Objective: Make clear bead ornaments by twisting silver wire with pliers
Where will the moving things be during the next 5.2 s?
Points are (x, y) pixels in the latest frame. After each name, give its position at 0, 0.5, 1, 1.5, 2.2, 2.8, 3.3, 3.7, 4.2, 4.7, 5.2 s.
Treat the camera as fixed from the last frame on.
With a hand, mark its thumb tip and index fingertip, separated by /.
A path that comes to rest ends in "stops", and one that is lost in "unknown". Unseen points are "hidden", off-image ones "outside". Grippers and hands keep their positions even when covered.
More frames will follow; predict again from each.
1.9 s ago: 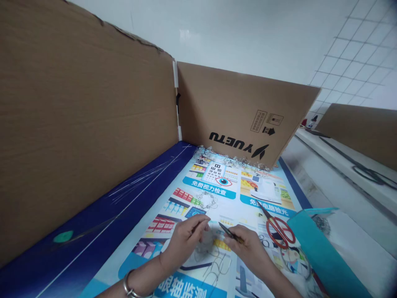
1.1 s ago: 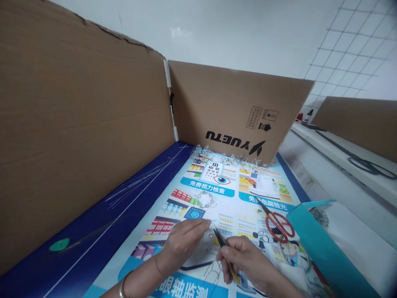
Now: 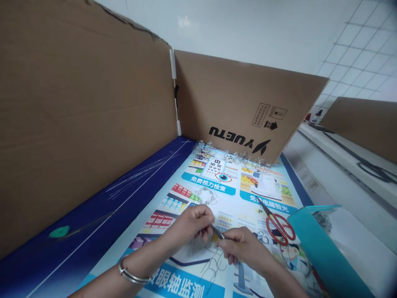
small pliers with yellow and black handles: (224, 240) (238, 221) (236, 223) (236, 224) (236, 224) (232, 224) (233, 228) (233, 231) (235, 233) (236, 225) (236, 225)
silver wire piece with clear bead: (211, 229) (218, 208) (218, 216) (219, 216) (219, 217) (217, 216) (218, 218) (218, 220) (219, 221) (220, 216) (220, 216)
left hand: (216, 217)/(212, 225) (221, 198)/(217, 205) (222, 202)/(218, 210) (223, 204)/(219, 212) (222, 205)/(219, 211) (220, 204)/(219, 210) (221, 208)/(220, 214) (222, 210)/(222, 217) (222, 212)/(222, 217) (223, 205)/(221, 211) (224, 205)/(221, 212)
right hand: (220, 242)/(225, 256) (233, 222)/(234, 223) (238, 226)/(234, 214) (239, 226)/(233, 215) (238, 227)/(233, 216) (232, 227)/(232, 217) (231, 230)/(231, 225) (231, 233)/(232, 234) (231, 237)/(240, 247) (234, 227)/(234, 222) (235, 226)/(234, 220)

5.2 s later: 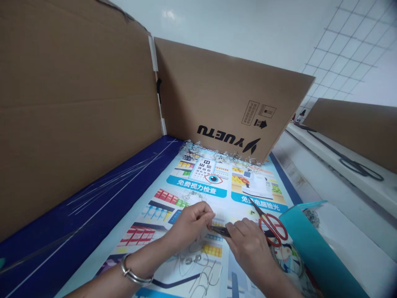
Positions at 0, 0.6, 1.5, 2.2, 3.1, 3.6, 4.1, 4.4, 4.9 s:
silver wire piece with clear bead: (210, 225) (210, 226) (211, 228) (213, 221) (209, 220) (208, 219) (206, 229) (206, 230) (205, 232)
left hand: (214, 213)/(211, 220) (215, 215)/(212, 222) (216, 217)/(213, 225) (211, 215)/(213, 221) (209, 211)/(207, 221) (207, 210)/(206, 219) (211, 216)/(208, 224) stops
right hand: (227, 235)/(226, 227) (226, 239)/(227, 238) (226, 242)/(226, 239) (227, 233)/(227, 229) (226, 231)/(226, 226) (228, 229)/(227, 223) (226, 236)/(222, 226) stops

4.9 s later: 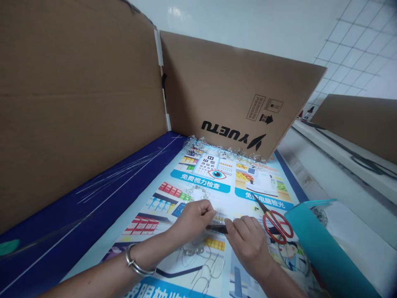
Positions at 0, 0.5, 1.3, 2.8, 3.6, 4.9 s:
silver wire piece with clear bead: (209, 224) (209, 224) (209, 222) (209, 222) (209, 223) (212, 215)
right hand: (231, 231)/(225, 221) (230, 232)/(226, 222) (223, 234)/(224, 233) (226, 231)/(225, 223) (227, 233)/(225, 225) (230, 226)/(231, 220)

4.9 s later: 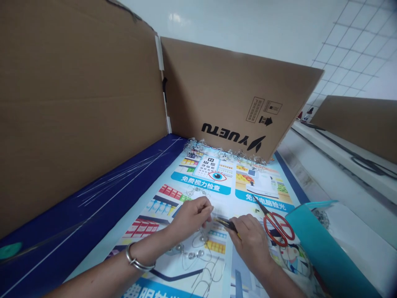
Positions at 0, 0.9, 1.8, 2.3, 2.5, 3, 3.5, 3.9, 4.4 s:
small pliers with yellow and black handles: (231, 226) (231, 227) (230, 229) (230, 229) (232, 226) (229, 233) (228, 233) stops
silver wire piece with clear bead: (212, 217) (213, 218) (212, 219) (212, 219) (214, 216) (214, 223) (213, 224) (211, 227) (212, 228)
left hand: (212, 208)/(211, 215) (213, 208)/(212, 215) (213, 209)/(213, 216) (214, 209)/(213, 215) (213, 206)/(212, 213) (215, 206)/(215, 214) (218, 212)/(216, 220) (217, 216)/(214, 224) (218, 216)/(214, 225)
right hand: (230, 228)/(231, 222) (229, 229)/(230, 224) (228, 231)/(230, 227) (228, 230)/(230, 228) (230, 227)/(232, 224) (226, 233)/(227, 228) (225, 235)/(226, 230) (225, 237)/(225, 232) (227, 238)/(225, 231)

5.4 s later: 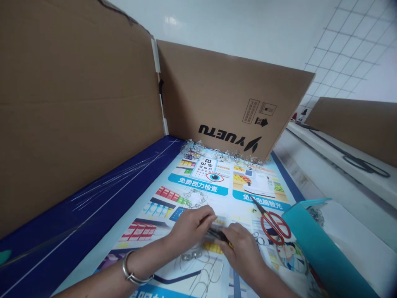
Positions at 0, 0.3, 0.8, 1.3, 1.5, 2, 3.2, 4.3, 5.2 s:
small pliers with yellow and black handles: (223, 238) (231, 228) (225, 227) (222, 221) (227, 220) (230, 223) (226, 233) (220, 235) (220, 235)
silver wire piece with clear bead: (210, 228) (209, 213) (209, 215) (213, 224) (216, 223) (217, 223) (212, 221) (192, 224) (198, 235)
left hand: (213, 218)/(213, 224) (206, 207)/(209, 213) (206, 211)/(209, 217) (212, 219)/(214, 226) (215, 218)/(215, 227) (214, 213)/(211, 222) (214, 212)/(212, 223) (188, 216)/(193, 218) (191, 241)/(196, 248)
right hand: (221, 241)/(221, 238) (227, 231)/(229, 236) (221, 229)/(225, 236) (214, 224)/(215, 228) (218, 220)/(219, 225) (223, 224)/(223, 230) (221, 235)/(225, 245) (217, 237)/(218, 235) (218, 237)/(219, 236)

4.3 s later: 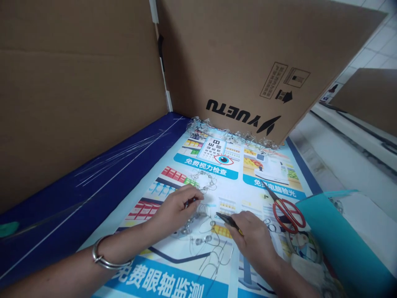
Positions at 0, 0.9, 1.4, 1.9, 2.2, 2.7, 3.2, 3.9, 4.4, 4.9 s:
small pliers with yellow and black handles: (232, 223) (233, 222) (237, 219) (238, 218) (238, 217) (239, 217) (236, 226) (219, 244) (229, 226) (231, 225)
silver wire piece with clear bead: (202, 209) (209, 221) (214, 218) (214, 215) (216, 215) (214, 213) (214, 216) (206, 214) stops
left hand: (198, 201)/(204, 203) (202, 228)/(207, 236) (208, 233)/(208, 239) (208, 226)/(198, 233) (211, 226)/(204, 234) (211, 223)/(206, 229) (206, 222)/(214, 228) (206, 207)/(209, 207) (205, 206)/(206, 204) (199, 201)/(203, 205)
right hand: (230, 224)/(230, 222) (230, 224)/(231, 222) (233, 221)/(234, 221) (235, 220)/(236, 222) (235, 220)/(237, 223) (236, 220)/(238, 222) (232, 227)/(233, 227) (226, 246)/(223, 243) (230, 228)/(228, 224) (230, 226)/(229, 223)

